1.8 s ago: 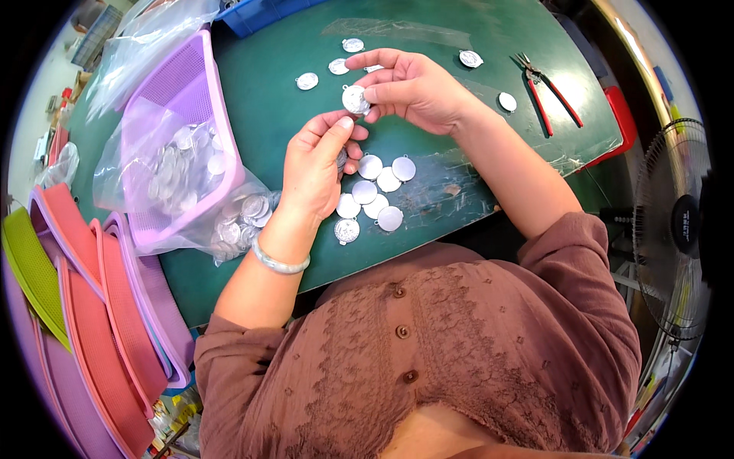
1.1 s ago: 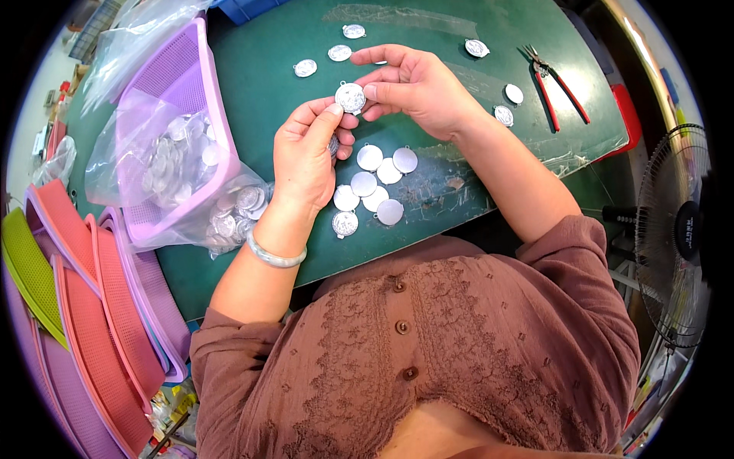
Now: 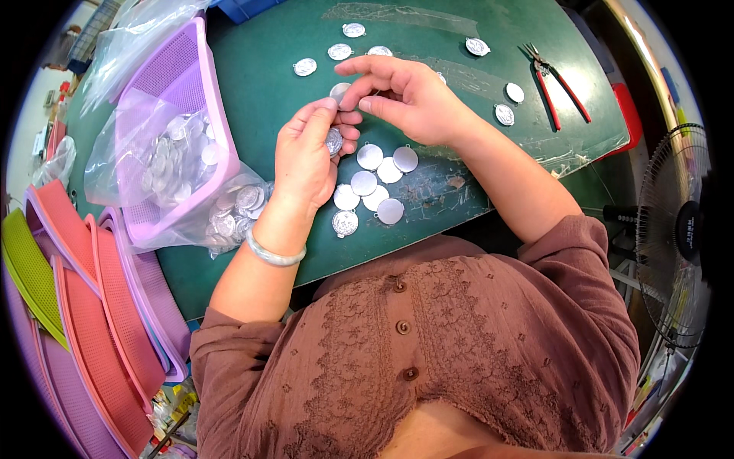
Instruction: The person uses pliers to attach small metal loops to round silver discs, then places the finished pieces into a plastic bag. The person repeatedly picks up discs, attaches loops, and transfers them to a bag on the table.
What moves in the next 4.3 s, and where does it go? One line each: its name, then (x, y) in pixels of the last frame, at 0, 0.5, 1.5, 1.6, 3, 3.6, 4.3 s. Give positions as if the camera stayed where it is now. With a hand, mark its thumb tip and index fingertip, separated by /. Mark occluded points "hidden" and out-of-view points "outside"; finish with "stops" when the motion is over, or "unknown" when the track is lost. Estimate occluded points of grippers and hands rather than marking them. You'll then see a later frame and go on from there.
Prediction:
round silver disc: (342, 94) (350, 104) (354, 115) (354, 116) (359, 142) stops
round silver disc: (380, 53) (380, 53) (380, 53) (380, 53) (380, 53) (364, 68) (336, 107)
left hand: (327, 101)/(343, 103) (335, 104)/(348, 108) (343, 112)/(350, 112) (343, 113)/(351, 112) (329, 105)/(340, 110) (327, 103)/(335, 101) (348, 107)/(340, 104)
right hand: (365, 104)/(341, 76) (362, 99)/(347, 68) (362, 102)/(348, 78) (363, 102)/(348, 78) (382, 73)/(372, 51) (377, 62)/(367, 42) (357, 97)/(344, 72)

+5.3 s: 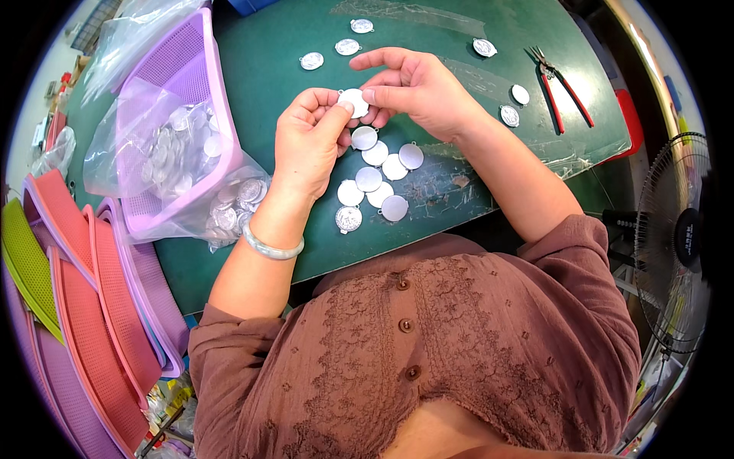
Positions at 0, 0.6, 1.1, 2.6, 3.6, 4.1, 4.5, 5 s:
round silver disc: (346, 47) (346, 47) (346, 47) (346, 47) (356, 74) (344, 86) (353, 86) (354, 90)
left hand: (351, 101)/(347, 100) (357, 108)/(350, 97) (344, 101)/(341, 93) (335, 92)/(352, 107) (330, 90)/(334, 93) (336, 95)/(342, 97) (329, 97)/(352, 102) (330, 94)/(356, 105)
right hand: (366, 94)/(356, 71) (367, 92)/(355, 70) (370, 86)/(360, 63) (367, 98)/(353, 72) (361, 72)/(333, 43) (366, 82)/(347, 48) stops

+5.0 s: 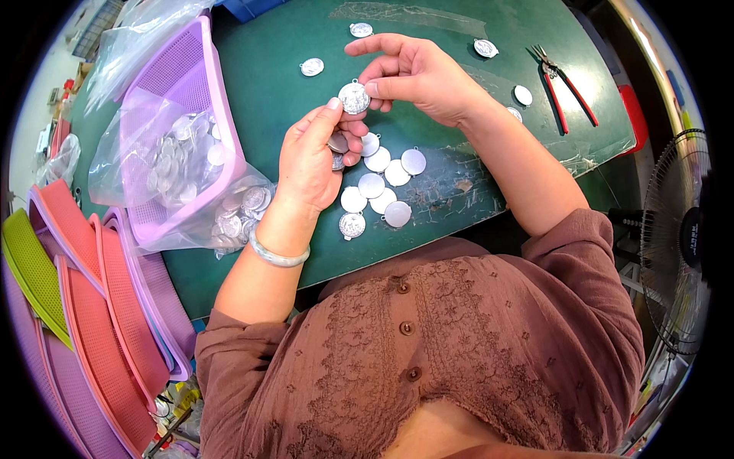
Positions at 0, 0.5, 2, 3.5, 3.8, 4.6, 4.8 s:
round silver disc: (353, 98) (353, 99) (352, 108) (357, 118) (364, 119) (373, 118) (373, 118)
round silver disc: (312, 67) (312, 67) (312, 67) (312, 67) (312, 67) (320, 72) (318, 82)
left hand: (331, 101)/(357, 112) (337, 101)/(363, 116) (336, 107)/(348, 114) (362, 117)/(362, 126) (355, 117)/(364, 124) (326, 100)/(330, 99) (320, 96)/(322, 96)
right hand: (368, 88)/(350, 57) (369, 89)/(347, 58) (365, 95)/(346, 69) (367, 103)/(345, 78) (367, 97)/(349, 81) (324, 72)/(308, 46) (327, 77)/(315, 52)

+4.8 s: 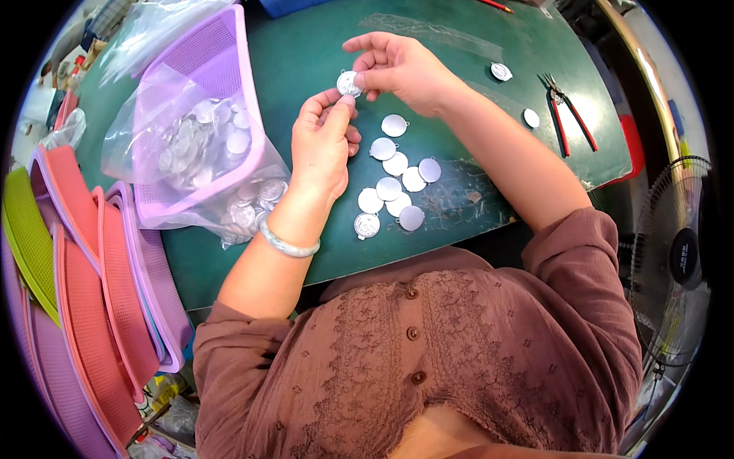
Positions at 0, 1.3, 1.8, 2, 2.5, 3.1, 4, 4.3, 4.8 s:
red-handled pliers: (564, 112) (572, 93) (443, 123) (442, 122) (438, 125) stops
round silver disc: (350, 84) (369, 109) (369, 109) (368, 109) (370, 112) (371, 114) (372, 115) (371, 115) (375, 120)
left hand: (348, 98)/(349, 98) (373, 108)/(375, 112) (375, 108)/(379, 109) (374, 106)/(378, 108) (377, 109)/(381, 110) (375, 111)/(381, 111) (372, 107)/(388, 114) (372, 107)/(389, 113) (378, 110)/(391, 121)
right hand: (356, 81)/(346, 56) (563, 107)/(572, 91) (460, 145)/(456, 94) (458, 145)/(456, 99) (453, 147)/(450, 111) (452, 147)/(447, 131) (453, 148)/(447, 129) (452, 149)/(447, 133) (451, 147)/(450, 136)

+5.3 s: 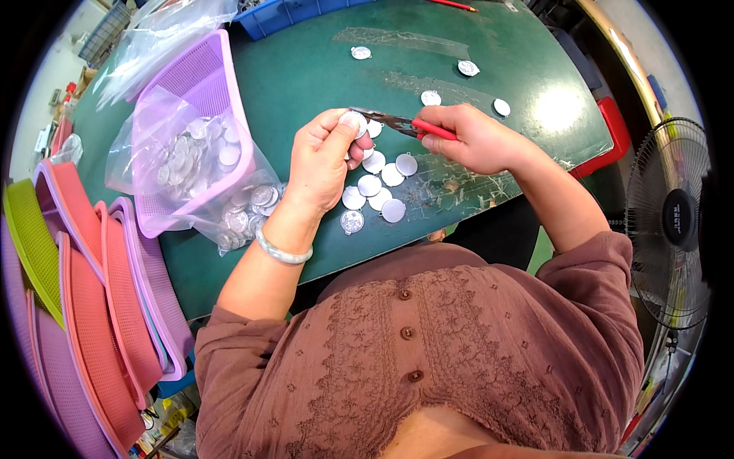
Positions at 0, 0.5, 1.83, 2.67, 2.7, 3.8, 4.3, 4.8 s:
red-handled pliers: (406, 125) (458, 77) (536, 98) stops
round silver disc: (360, 53) (360, 53) (360, 53) (360, 53) (360, 53) (350, 104) (354, 111) (354, 113)
left hand: (354, 118)/(365, 124) (342, 110)/(361, 107) (329, 109)/(361, 110) (334, 114)/(350, 108) (335, 113)/(350, 108) (339, 115)/(345, 114) (337, 115)/(355, 118) (333, 115)/(356, 119)
right hand: (429, 144)/(425, 137) (459, 100)/(458, 77) (363, 105)/(340, 76) (381, 76)/(365, 58) (383, 73)/(368, 55) (368, 105)/(348, 57) (370, 104)/(355, 68) (371, 104)/(354, 71)

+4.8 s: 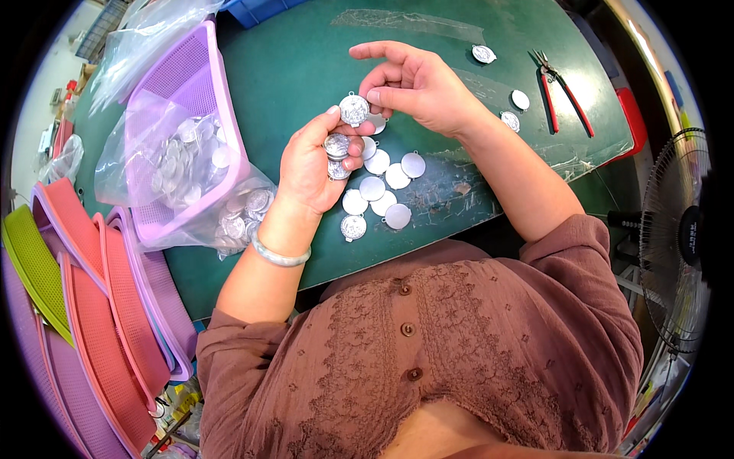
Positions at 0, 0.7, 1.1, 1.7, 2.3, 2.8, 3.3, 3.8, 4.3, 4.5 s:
round silver disc: (376, 123) (376, 123) (376, 123) (376, 123) (376, 123) (376, 123) (376, 123) (365, 118) (349, 115) (347, 119)
round silver disc: (353, 110) (355, 112) (339, 121) hidden hidden hidden hidden hidden hidden hidden
handful of silver discs: (337, 155) (339, 150) (334, 152) (202, 167) (123, 151) (136, 144) hidden hidden hidden hidden
left hand: (332, 110)/(357, 114) (340, 113)/(352, 102) (322, 105)/(338, 113) (197, 102)/(218, 87) (124, 141)/(134, 136) (120, 102)/(135, 117) (215, 110)/(232, 87) (349, 118)/(348, 106) (352, 118)/(350, 112) (345, 118)/(352, 114)
right hand: (373, 98)/(354, 60) (372, 100)/(351, 59) (376, 89)/(354, 61) (382, 93)/(366, 74) (379, 102)/(362, 84) (377, 102)/(360, 87) (394, 122)/(353, 92) (379, 123)/(338, 85) (372, 113)/(340, 67) (371, 114)/(341, 73)

